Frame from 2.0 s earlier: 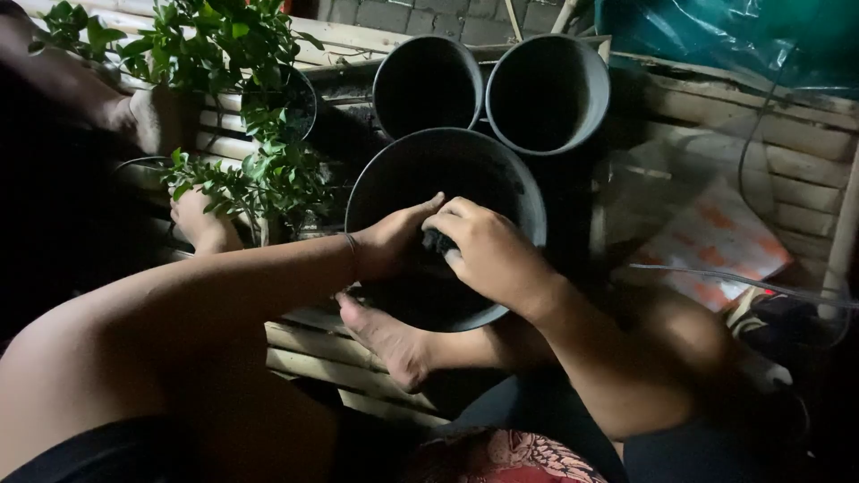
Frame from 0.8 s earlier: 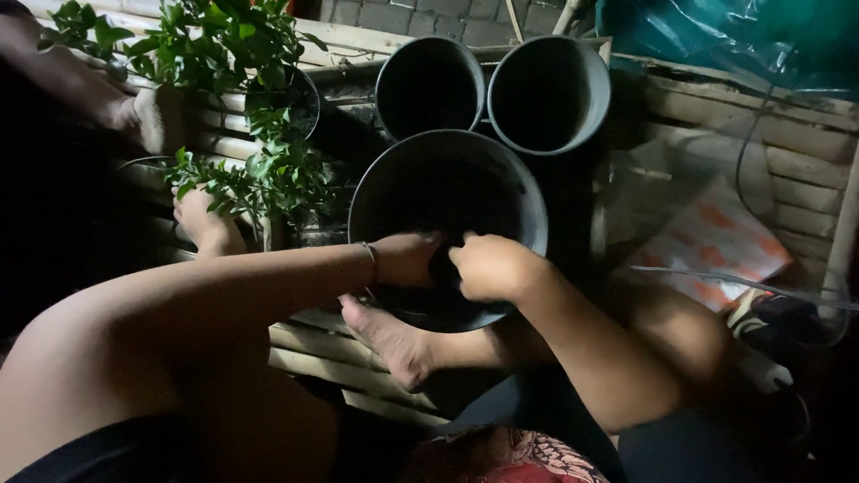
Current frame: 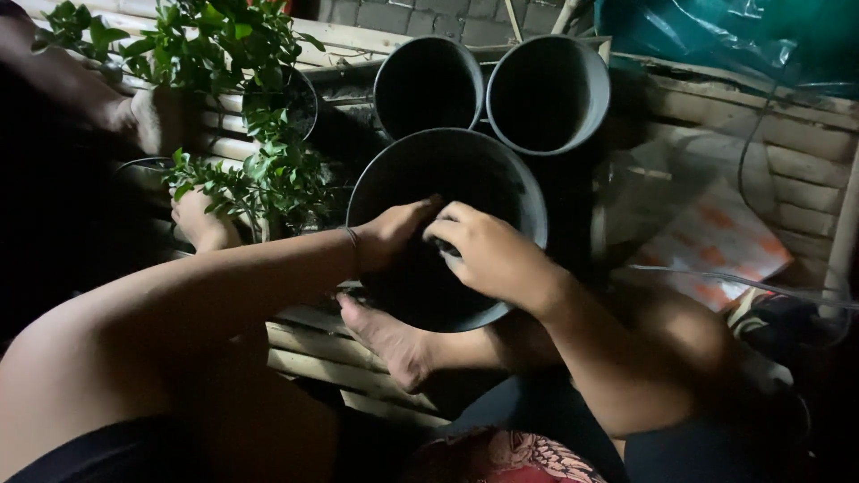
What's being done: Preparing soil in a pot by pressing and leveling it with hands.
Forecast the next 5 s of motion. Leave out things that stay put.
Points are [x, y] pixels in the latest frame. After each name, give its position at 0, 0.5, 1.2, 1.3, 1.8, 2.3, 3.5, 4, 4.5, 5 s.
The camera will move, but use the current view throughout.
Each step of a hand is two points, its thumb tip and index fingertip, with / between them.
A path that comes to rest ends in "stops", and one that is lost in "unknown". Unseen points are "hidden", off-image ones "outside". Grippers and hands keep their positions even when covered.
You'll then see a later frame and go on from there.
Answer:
dark potting soil: [436, 244] [437, 242] [452, 202] [446, 222] [448, 267] [441, 239] [444, 264] [439, 238] [445, 246] [443, 265]
left hand: [450, 200]/[454, 220] [436, 220]/[440, 228] [443, 216]/[424, 168] [442, 246]/[435, 199] [438, 288]/[424, 280] [444, 208]/[446, 226] [435, 273]/[440, 257] [452, 203]/[461, 222] [428, 238]/[422, 237] [423, 254]/[423, 252]
right hand: [441, 250]/[428, 238] [428, 245]/[418, 228] [447, 205]/[441, 172] [454, 230]/[452, 193] [469, 285]/[460, 260] [458, 240]/[441, 224] [470, 283]/[463, 270] [438, 248]/[424, 225] [466, 275]/[459, 259] [467, 276]/[458, 266]

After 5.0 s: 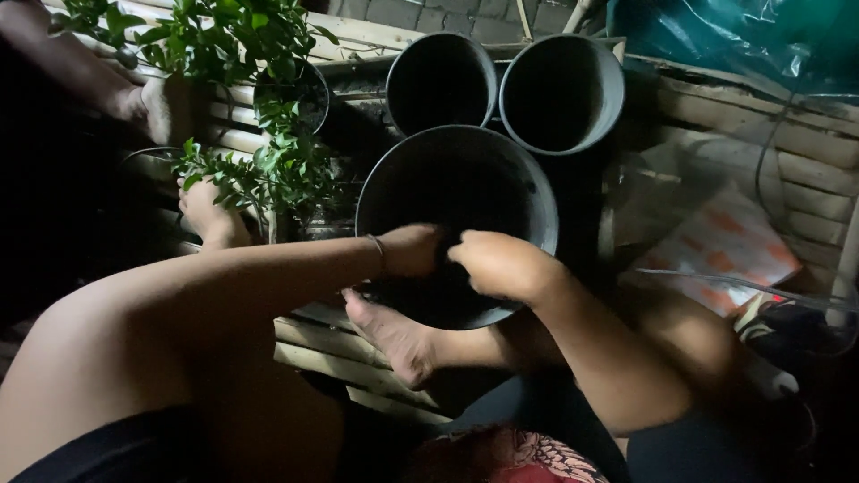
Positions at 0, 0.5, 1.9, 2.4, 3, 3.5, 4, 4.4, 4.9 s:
dark potting soil: [450, 262] [458, 223] [444, 230] [486, 223] [480, 232] [484, 224] [478, 231] [458, 245] [456, 240]
left hand: [430, 251]/[429, 248] [438, 222]/[456, 203] [456, 186]/[465, 208] [487, 221]/[490, 187] [489, 195]/[507, 221] [473, 201]/[501, 224] [476, 193]/[504, 237] [467, 186]/[496, 241] [444, 263]/[454, 212]
right hand: [474, 273]/[465, 263] [469, 266]/[465, 222] [430, 239]/[436, 190] [492, 165]/[468, 190] [471, 176]/[474, 217] [460, 198]/[473, 242] [458, 207]/[471, 243] [432, 234]/[441, 231] [471, 263]/[466, 229]

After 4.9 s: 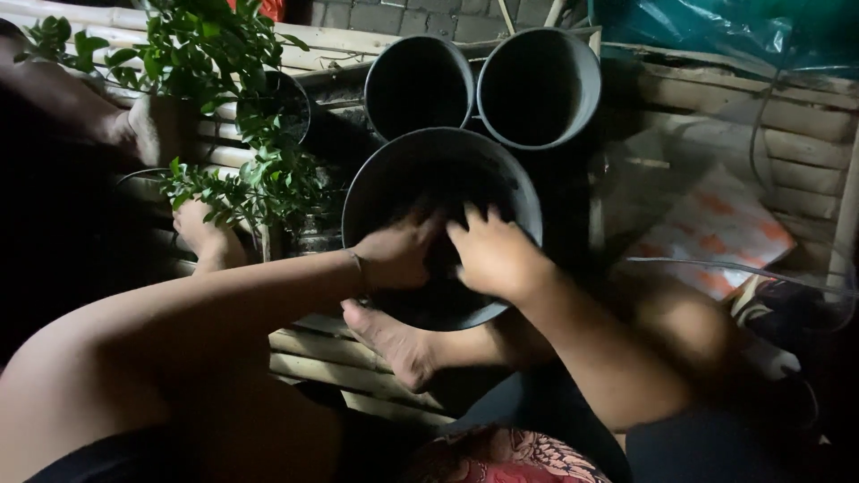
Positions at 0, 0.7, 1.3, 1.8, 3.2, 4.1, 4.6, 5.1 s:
dark potting soil: [442, 241] [442, 260] [455, 207] [460, 218] [440, 232] [437, 248] [455, 205] [463, 224]
left hand: [433, 266]/[439, 215] [439, 266]/[444, 254] [457, 188]/[451, 192] [450, 190]/[451, 163] [433, 268]/[432, 209] [450, 232]/[449, 237] [459, 200]/[456, 197] [449, 214]/[461, 175]
right hand: [457, 264]/[451, 230] [471, 278]/[460, 266] [436, 200]/[447, 177] [453, 156]/[445, 179] [452, 243]/[451, 209] [459, 264]/[444, 237] [436, 193]/[444, 175] [455, 163]/[439, 184]

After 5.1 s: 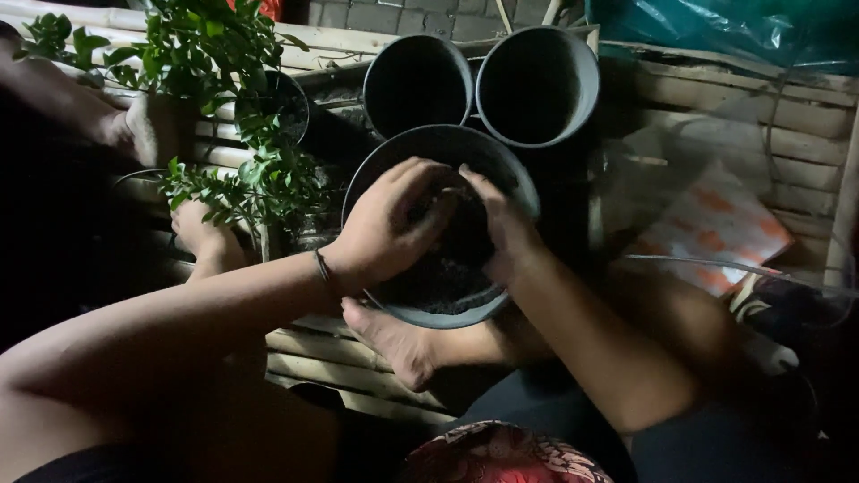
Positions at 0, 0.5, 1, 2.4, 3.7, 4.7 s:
dark potting soil: [460, 221] [468, 231] [447, 238] [435, 255] [468, 232] [439, 259]
left hand: [446, 211]/[458, 173] [450, 194]/[472, 216] [440, 191]/[477, 226] [437, 251]/[439, 247] [451, 199]/[454, 213] [428, 282]/[432, 239]
right hand: [452, 160]/[437, 181] [447, 173]/[456, 218] [413, 217]/[437, 237] [463, 271]/[453, 256] [462, 166]/[457, 212] [463, 275]/[454, 241]

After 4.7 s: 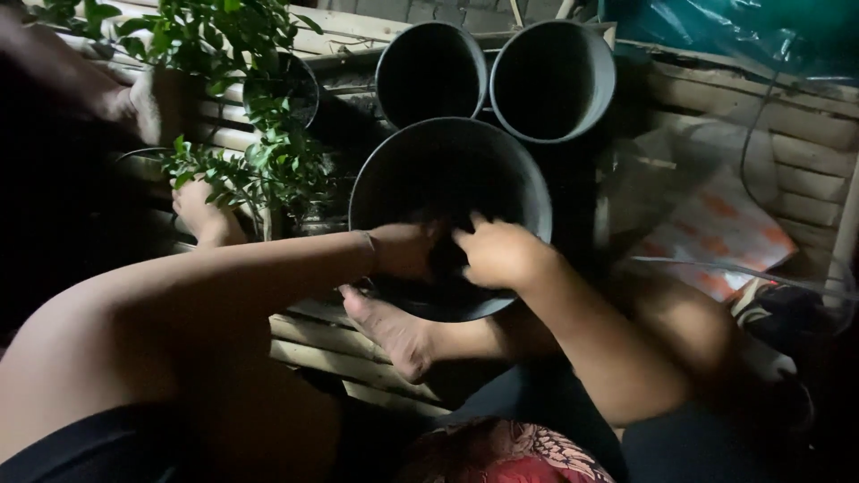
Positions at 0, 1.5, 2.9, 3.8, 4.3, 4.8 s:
dark potting soil: [446, 252] [476, 215] [456, 213] [450, 251] [460, 217] [473, 217]
left hand: [433, 275]/[439, 232] [482, 202]/[483, 173] [453, 232]/[450, 194] [442, 241]/[453, 229] [457, 189]/[467, 206] [443, 179]/[465, 172]
right hand: [469, 269]/[461, 235] [474, 153]/[456, 174] [451, 203]/[451, 192] [468, 278]/[454, 258] [439, 223]/[438, 195] [468, 143]/[458, 169]

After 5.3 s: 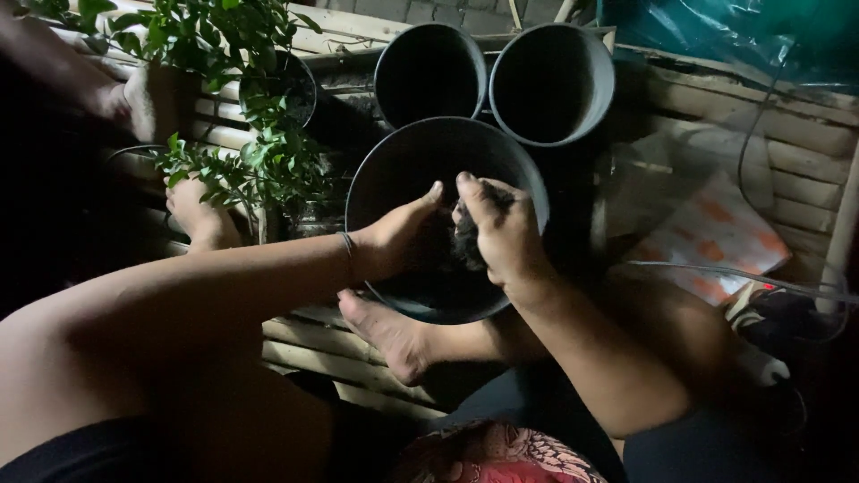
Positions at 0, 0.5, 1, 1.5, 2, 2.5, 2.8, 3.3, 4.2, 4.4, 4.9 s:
dark potting soil: [468, 231] [452, 227] [445, 250] [448, 272] [444, 232] [465, 221] [471, 217] [465, 231] [444, 229] [444, 241] [442, 251]
left hand: [455, 175]/[473, 207] [446, 186]/[470, 218] [426, 256]/[435, 223] [447, 254]/[439, 261] [448, 185]/[457, 205] [480, 196]/[475, 164] [445, 167]/[444, 155] [456, 189]/[481, 226] [423, 255]/[454, 186] [430, 262]/[450, 215] [430, 260]/[445, 243]
right hand: [460, 169]/[463, 215] [420, 219]/[421, 214] [468, 270]/[460, 235] [468, 292]/[459, 275] [437, 250]/[419, 205] [461, 149]/[445, 163] [465, 164]/[468, 190] [451, 174]/[458, 220] [467, 249]/[454, 218] [462, 260]/[461, 230] [472, 263]/[461, 247]

